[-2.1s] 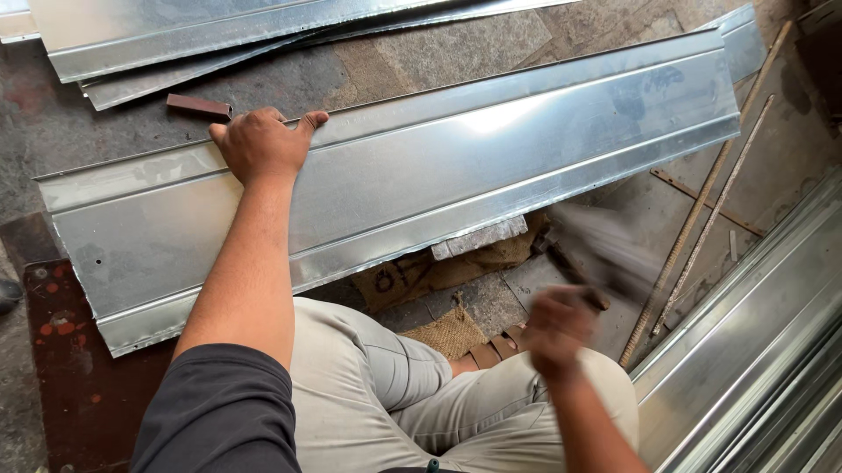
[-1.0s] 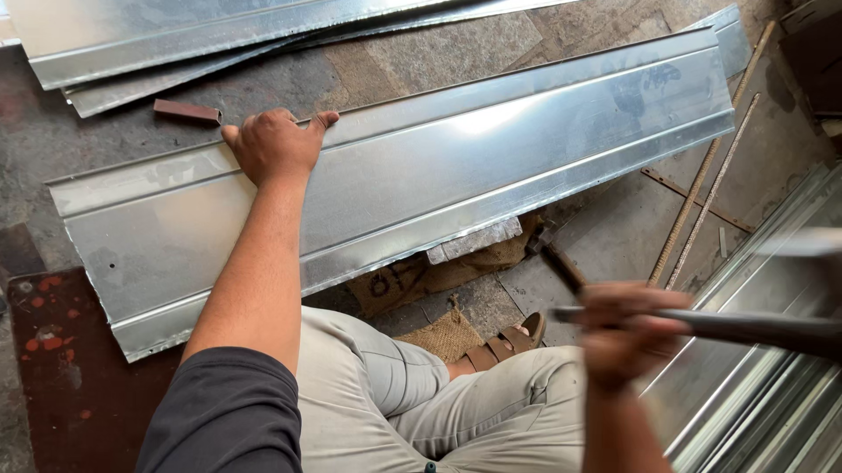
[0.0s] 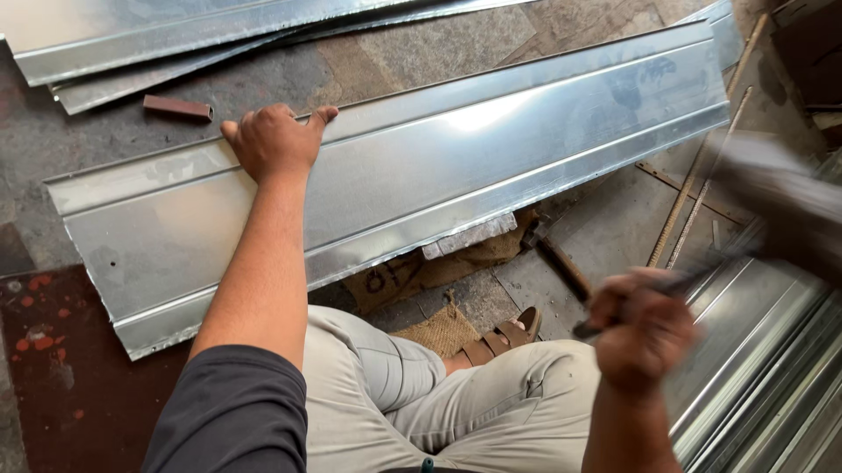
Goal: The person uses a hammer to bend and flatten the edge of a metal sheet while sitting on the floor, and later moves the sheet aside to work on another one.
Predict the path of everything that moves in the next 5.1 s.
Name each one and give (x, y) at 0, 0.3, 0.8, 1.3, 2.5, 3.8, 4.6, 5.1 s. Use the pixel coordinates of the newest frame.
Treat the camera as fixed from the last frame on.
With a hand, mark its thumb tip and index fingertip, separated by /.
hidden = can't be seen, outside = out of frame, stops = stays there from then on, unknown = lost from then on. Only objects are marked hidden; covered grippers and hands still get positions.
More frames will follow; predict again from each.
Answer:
long ribbed galvanized metal sheet: (399, 176) (399, 178) (398, 175) (398, 177) (402, 179) (413, 168) (417, 169) (421, 169)
ball-peen hammer with steel handle: (724, 256) (476, 267) (539, 266) (565, 264) (516, 256) (517, 247) (658, 272) (714, 263)
left hand: (338, 112)/(296, 145) (337, 115)/(296, 147) (335, 115)/(295, 147) (333, 117)/(293, 148) (258, 137)/(209, 165) (275, 119)/(229, 158) (281, 121)/(236, 158) (284, 121)/(239, 162)
right hand: (643, 307)/(613, 297) (492, 292)/(499, 300) (524, 294)/(515, 293) (533, 291)/(528, 308) (525, 269)/(514, 294) (524, 278)/(512, 295) (613, 307)/(579, 299) (644, 304)/(605, 305)

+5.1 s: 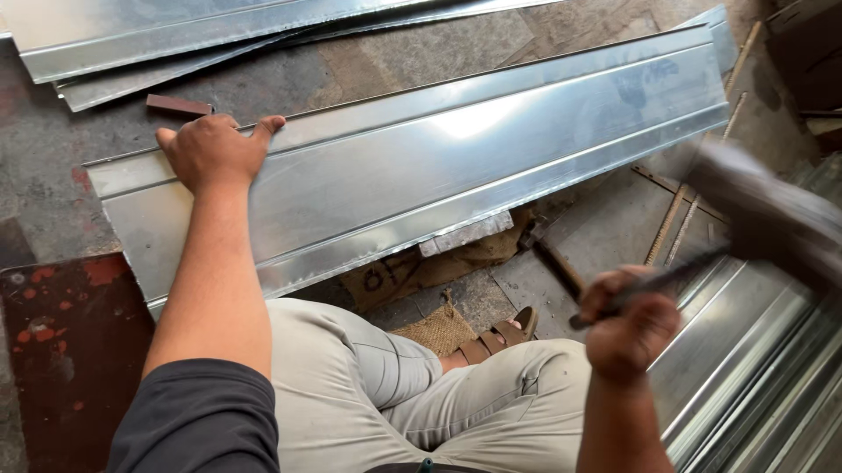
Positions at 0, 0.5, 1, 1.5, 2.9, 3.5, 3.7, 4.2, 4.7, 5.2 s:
long ribbed galvanized metal sheet: (418, 168) (419, 170) (422, 161) (424, 165) (432, 165) (431, 164) (430, 161) (432, 159) (439, 160) (445, 160)
ball-peen hammer with steel handle: (704, 260) (601, 235) (531, 237) (492, 249) (757, 285) (769, 313) (500, 270) (715, 323) (774, 306) (701, 262)
left hand: (282, 120)/(238, 160) (291, 121)/(247, 159) (291, 119)/(248, 156) (296, 116)/(251, 155) (308, 122)/(265, 164) (315, 119)/(271, 160) (316, 119)/(273, 159) (319, 117)/(276, 158) stops
right hand: (636, 300)/(599, 302) (591, 280)/(565, 288) (536, 278)/(527, 297) (508, 276)/(508, 296) (661, 315)/(625, 316) (639, 318)/(610, 304) (500, 293)/(504, 298) (586, 317)/(569, 304) (674, 328)/(634, 310) (634, 310)/(597, 306)

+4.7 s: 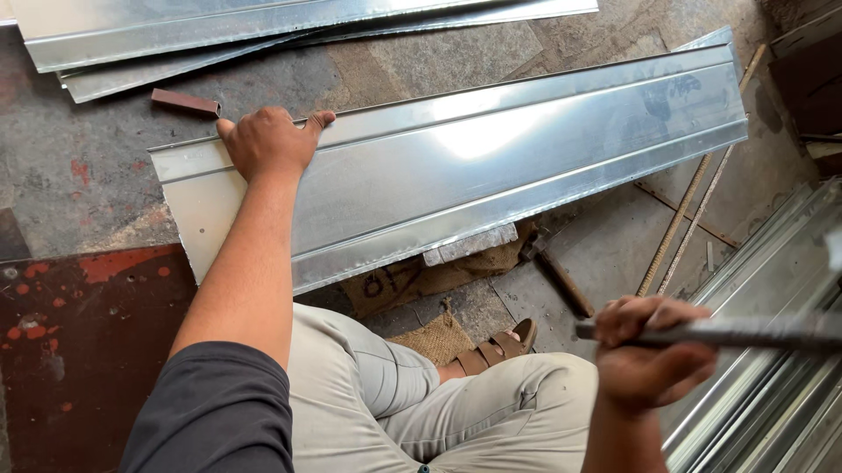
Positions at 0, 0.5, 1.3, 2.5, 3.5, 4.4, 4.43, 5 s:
long ribbed galvanized metal sheet: (450, 167) (457, 167) (466, 166) (468, 169) (320, 228) (359, 299) (355, 303) (409, 217)
ball-peen hammer with steel handle: (776, 335) (706, 286) (556, 301) (465, 285) (415, 336) (465, 354) stops
left hand: (337, 114)/(292, 150) (340, 116)/(295, 150) (346, 119)/(301, 152) (347, 115)/(302, 149) (180, 219)/(165, 231) (142, 399)/(132, 406) (135, 403)/(127, 409) (123, 380)/(127, 371)
right hand: (676, 350)/(637, 330) (638, 329)/(600, 323) (529, 325)/(525, 329) (488, 318)/(488, 320) (405, 351)/(421, 365) (470, 240)/(441, 253) (462, 236)/(429, 249) (606, 181)/(590, 161)

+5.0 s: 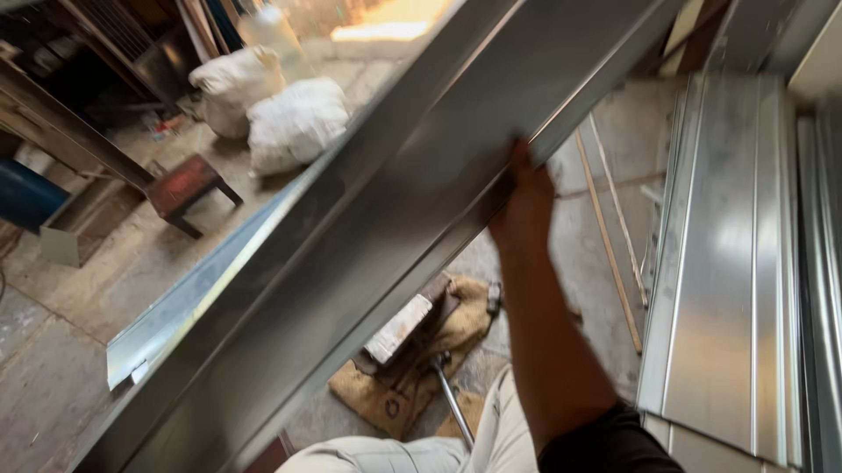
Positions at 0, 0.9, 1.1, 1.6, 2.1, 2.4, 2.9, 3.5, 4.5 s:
long ribbed galvanized metal sheet: (382, 223) (463, 324) (450, 316) (387, 224) (391, 224) (382, 226) (363, 229) (370, 222) (368, 217)
ball-peen hammer with steel handle: (450, 398) (450, 398) (450, 398) (450, 398) (450, 398) (450, 398) (450, 398) (506, 346) (697, 259)
left hand: (180, 407)/(184, 401) (308, 392)/(268, 348) (323, 332)/(295, 326) (280, 192)/(248, 203) (293, 194)/(263, 196) (336, 185)/(299, 182) (335, 166)/(301, 180) (339, 157)/(302, 179) (335, 141)/(298, 166)
right hand: (526, 151)/(513, 140) (429, 314)/(451, 308) (473, 288)/(478, 284) (458, 217)/(479, 181) (451, 262)/(465, 228) (447, 268)/(458, 230) (472, 311)/(480, 309) (491, 329)/(494, 341) (601, 297)/(595, 298)

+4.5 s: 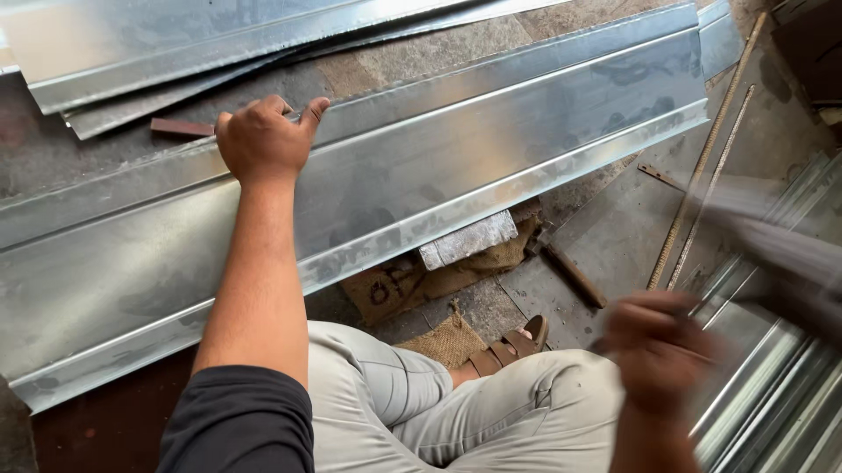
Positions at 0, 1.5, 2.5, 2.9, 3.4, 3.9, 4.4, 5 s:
long ribbed galvanized metal sheet: (362, 194) (353, 206) (353, 220) (345, 218) (342, 226) (337, 227) (337, 226) (318, 232)
ball-peen hammer with steel handle: (737, 296) (511, 277) (810, 410) (560, 258) (506, 273) (658, 347) (804, 400) (786, 350)
left hand: (330, 102)/(283, 128) (305, 121)/(269, 148) (311, 150)/(263, 142) (308, 157)/(276, 142) (315, 155)/(270, 140) (320, 156)/(285, 135) (336, 154)/(298, 134) (307, 141)/(268, 154)
right hand: (613, 314)/(604, 312) (503, 304)/(504, 314) (738, 366)/(691, 354) (572, 302)/(550, 311) (518, 291)/(517, 305) (577, 316)/(562, 296) (733, 366)/(692, 335) (760, 365)/(709, 323)

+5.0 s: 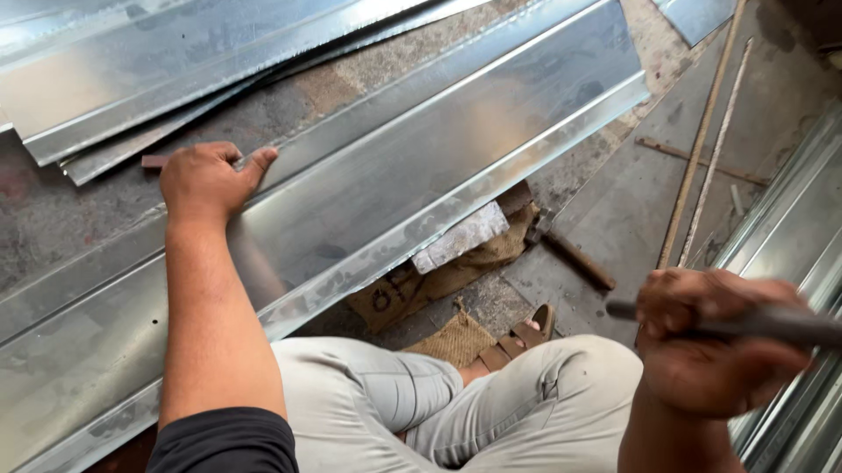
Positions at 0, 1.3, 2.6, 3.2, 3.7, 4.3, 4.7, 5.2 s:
long ribbed galvanized metal sheet: (300, 243) (289, 248) (256, 259) (240, 268) (236, 268) (229, 277) (219, 282) (213, 281)
ball-peen hammer with steel handle: (770, 326) (786, 357) (777, 375) (759, 339) (650, 215) (633, 227) (482, 262) (679, 365)
left hand: (278, 154)/(242, 170) (300, 155)/(257, 150) (291, 154)/(258, 142) (281, 152)/(246, 146) (293, 147)/(249, 169) (298, 153)/(257, 141) (294, 158)/(255, 149) (284, 153)/(250, 151)
right hand: (742, 344)/(688, 304) (743, 347)/(699, 327) (778, 409)/(742, 347) (728, 346)/(682, 318) (614, 283)/(596, 285) (608, 283)/(593, 276) (502, 282)/(505, 279) (577, 313)/(566, 295)

